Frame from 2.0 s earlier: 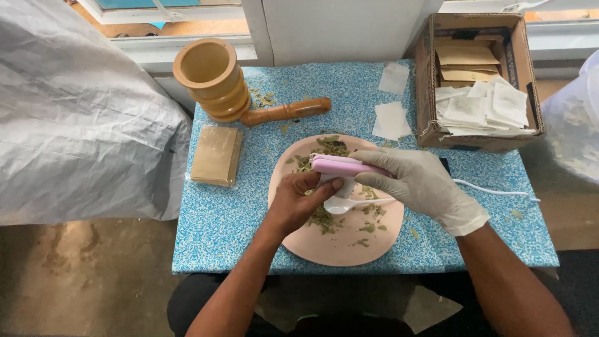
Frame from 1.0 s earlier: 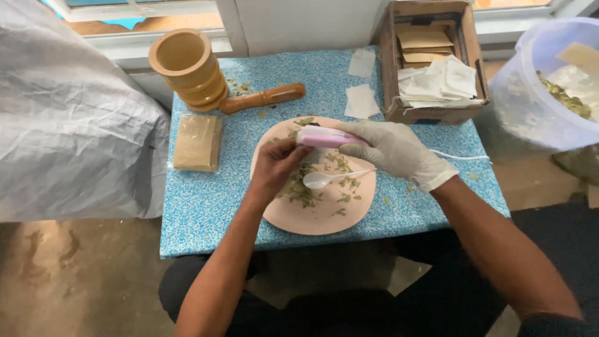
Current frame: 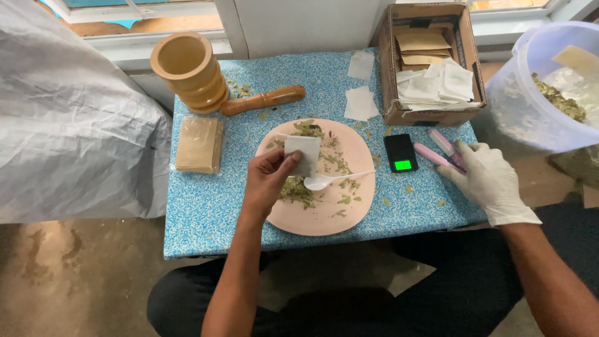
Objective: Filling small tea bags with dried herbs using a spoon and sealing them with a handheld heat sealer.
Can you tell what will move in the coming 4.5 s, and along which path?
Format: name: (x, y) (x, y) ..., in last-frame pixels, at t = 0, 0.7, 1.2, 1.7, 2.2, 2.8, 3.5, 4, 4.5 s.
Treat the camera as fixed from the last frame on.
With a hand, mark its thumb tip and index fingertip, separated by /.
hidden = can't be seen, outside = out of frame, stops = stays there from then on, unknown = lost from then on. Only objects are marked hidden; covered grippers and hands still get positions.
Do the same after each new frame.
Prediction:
white tea bag: (301, 155) (317, 174) (322, 169) (335, 163) (449, 85) (448, 91) stops
white tea bag: (361, 103) (361, 103) (361, 103) (361, 103) (361, 103) (361, 103) (357, 102) (333, 119) (312, 168)
left hand: (298, 157)/(305, 154) (316, 175)/(319, 177) (318, 170)/(324, 170) (329, 170)/(330, 166) (263, 150)/(265, 146) (262, 152)/(266, 148) (257, 153)/(262, 149) (259, 148)/(260, 136) (319, 172)/(314, 162)
right hand: (439, 171)/(455, 152) (314, 169)/(311, 151) (316, 168)/(297, 130) (336, 152)/(333, 150) (453, 81)/(459, 94) (379, 100)/(378, 95) (355, 105)/(359, 110) (348, 104)/(340, 106) (323, 161)/(312, 139)

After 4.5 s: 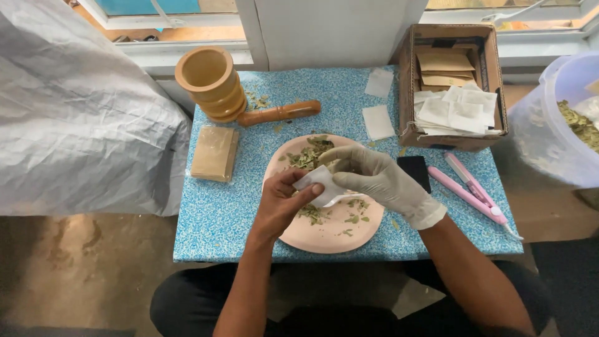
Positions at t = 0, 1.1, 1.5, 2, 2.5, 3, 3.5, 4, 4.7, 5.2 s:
white tea bag: (319, 186) (321, 204) (323, 202) (322, 200) (307, 196) (273, 185) (271, 185) (272, 188) (276, 191) (287, 198)
white plastic spoon: (343, 197) (343, 197) (343, 197) (343, 197) (343, 197) (343, 197) (338, 197) (334, 229) (329, 193) (341, 182)
left hand: (326, 191)/(322, 180) (312, 186)/(327, 197) (324, 204)/(330, 180) (326, 211)/(328, 176) (327, 210)/(322, 171) (284, 192)/(276, 166) (280, 194)/(270, 169) (280, 198)/(269, 171) (283, 204)/(274, 174) (302, 208)/(286, 176)
right hand: (330, 181)/(322, 158) (337, 196)/(325, 191) (333, 191)/(337, 192) (331, 194)/(332, 194) (322, 194)/(326, 199) (351, 187)/(353, 177) (349, 194)/(355, 190) (347, 227)/(348, 220) (342, 192)/(350, 190) (357, 183)/(359, 177)

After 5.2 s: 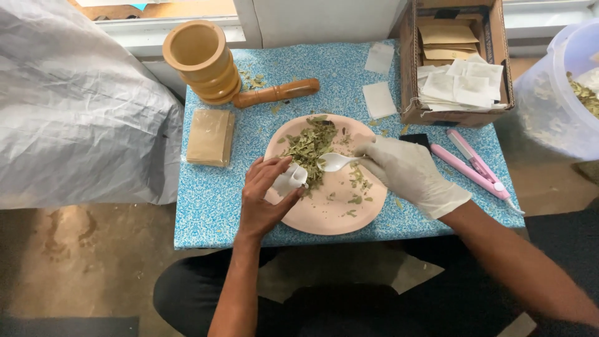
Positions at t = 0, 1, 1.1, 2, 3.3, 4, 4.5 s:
white tea bag: (290, 179) (288, 172) (283, 168) (288, 172) (288, 171) (293, 171) (297, 175)
white plastic spoon: (347, 160) (338, 152) (343, 173) (326, 185) (335, 196) (336, 170) (343, 155)
left hand: (306, 189)/(289, 156) (305, 181)/(284, 150) (298, 179)/(275, 149) (304, 181)/(284, 144) (303, 179)/(278, 136) (307, 183)/(278, 134) (313, 186)/(293, 144)
right hand: (361, 162)/(362, 156) (355, 150)/(360, 147) (357, 163)/(358, 165) (330, 186)/(337, 186) (344, 195)/(345, 188) (345, 173)/(346, 164) (360, 157)/(353, 149)

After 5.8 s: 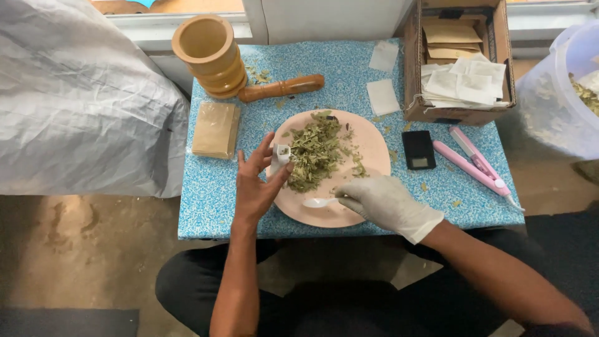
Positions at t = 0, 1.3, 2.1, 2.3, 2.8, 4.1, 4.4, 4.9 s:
white tea bag: (280, 157) (299, 167) (301, 170) (301, 169) (301, 169) (307, 166) stops
white plastic spoon: (332, 201) (349, 163) (345, 150) (343, 150) (342, 151) (334, 191) stops
left hand: (295, 167)/(272, 133) (314, 180)/(283, 131) (316, 180)/(300, 140) (316, 179)/(300, 139) (318, 179)/(300, 139) (325, 178)/(300, 139) (325, 177)/(302, 140) (323, 172)/(297, 135)
right hand: (341, 197)/(343, 198) (357, 165)/(355, 158) (358, 152)/(352, 146) (357, 148)/(355, 148) (360, 141)/(359, 148) (327, 180)/(328, 161) (324, 170)/(325, 164) (325, 162)/(325, 157)

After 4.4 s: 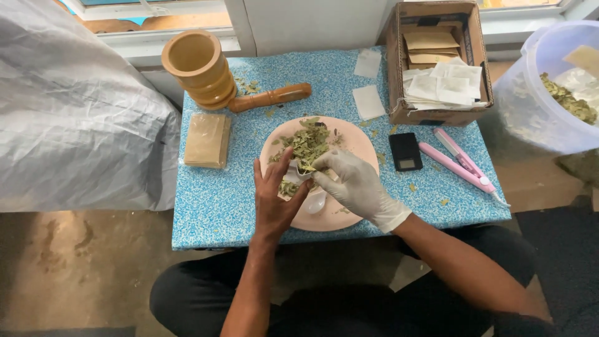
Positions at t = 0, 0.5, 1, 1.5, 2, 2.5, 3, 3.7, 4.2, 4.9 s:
white tea bag: (299, 171) (295, 170) (309, 172) (311, 171) (311, 166) (311, 164) (309, 166) (311, 174) (311, 169) (311, 162)
left hand: (314, 182)/(290, 147) (311, 177)/(283, 142) (298, 173)/(298, 161) (304, 173)/(303, 166) (305, 169)/(302, 161) (305, 168)/(304, 162) (313, 174)/(300, 176) (315, 179)/(306, 156) (311, 180)/(301, 155) (305, 172)/(300, 152)
right hand: (313, 175)/(313, 170) (312, 167)/(313, 163) (317, 160)/(320, 162) (317, 163)/(320, 163) (322, 159)/(319, 154) (325, 155)/(320, 154) (311, 172)/(311, 144) (325, 162)/(307, 156) (316, 173)/(319, 147) (325, 154)/(323, 155)

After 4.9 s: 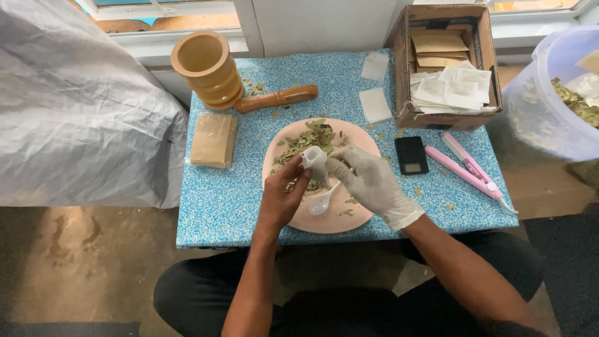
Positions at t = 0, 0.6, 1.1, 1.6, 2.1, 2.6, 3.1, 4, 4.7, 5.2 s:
white tea bag: (315, 163) (316, 167) (318, 162) (291, 153) (292, 155) (301, 159) (320, 160) (392, 137) (416, 127) (403, 146)
left hand: (309, 173)/(305, 153) (314, 174)/(308, 165) (310, 168)/(304, 165) (285, 160)/(278, 164) (286, 162)/(279, 165) (293, 165)/(284, 166) (315, 169)/(308, 165) (294, 169)/(295, 164) (272, 161)/(275, 159) (271, 164)/(275, 161)
right hand: (330, 156)/(328, 156) (325, 163)/(330, 161) (340, 158)/(332, 149) (453, 159)/(433, 150) (440, 171)/(426, 163) (438, 170)/(426, 164) (341, 182)/(348, 156) (400, 152)/(401, 141) (423, 140)/(428, 133) (416, 155)/(420, 150)

